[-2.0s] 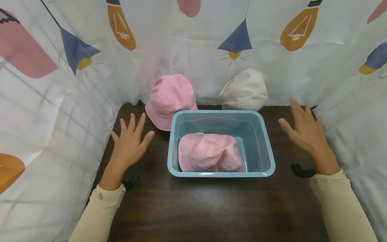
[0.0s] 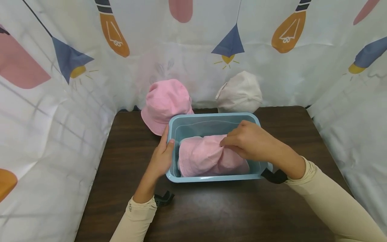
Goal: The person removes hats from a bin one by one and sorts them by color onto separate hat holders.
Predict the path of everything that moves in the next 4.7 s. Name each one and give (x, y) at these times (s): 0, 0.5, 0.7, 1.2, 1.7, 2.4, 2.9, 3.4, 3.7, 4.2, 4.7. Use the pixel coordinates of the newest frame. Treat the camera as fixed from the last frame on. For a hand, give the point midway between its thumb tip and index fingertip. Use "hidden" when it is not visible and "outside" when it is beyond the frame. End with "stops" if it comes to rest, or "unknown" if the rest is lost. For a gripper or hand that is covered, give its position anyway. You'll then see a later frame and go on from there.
pink bucket hat: (212, 156) (215, 149) (214, 144) (206, 126) (188, 98) (166, 78) (161, 92) (165, 98) stops
right hand: (221, 148) (227, 133) (224, 126) (216, 97) (195, 60) (162, 39) (155, 56) (157, 67) (161, 68) (188, 71) (191, 99)

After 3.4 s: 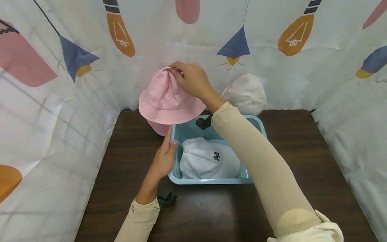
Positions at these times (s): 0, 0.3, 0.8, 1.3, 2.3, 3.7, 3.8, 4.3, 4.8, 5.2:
left hand: (166, 132) (166, 132) (167, 132) (162, 128) (163, 114) (163, 120) (162, 122) (138, 112) (137, 102) (138, 105)
right hand: (162, 68) (166, 69) (193, 72) (196, 100) (190, 107) (191, 110) (191, 111) (191, 94) (186, 100) (190, 100)

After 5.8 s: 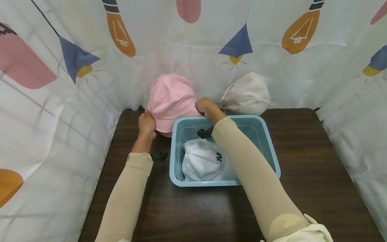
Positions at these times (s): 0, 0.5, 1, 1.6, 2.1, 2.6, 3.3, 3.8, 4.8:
white baseball cap: (209, 161) (209, 161) (209, 161) (209, 161) (209, 161) (209, 161) (209, 167) (211, 167) (221, 162)
left hand: (141, 111) (144, 112) (143, 112) (142, 112) (135, 108) (165, 128) (171, 132) unknown
right hand: (192, 105) (189, 108) (192, 113) (194, 111) (197, 96) (184, 143) (186, 157) (187, 154) (210, 146)

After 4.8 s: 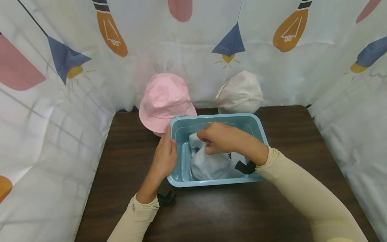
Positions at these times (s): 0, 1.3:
white baseball cap: (215, 160) (231, 101)
right hand: (204, 145) (255, 67)

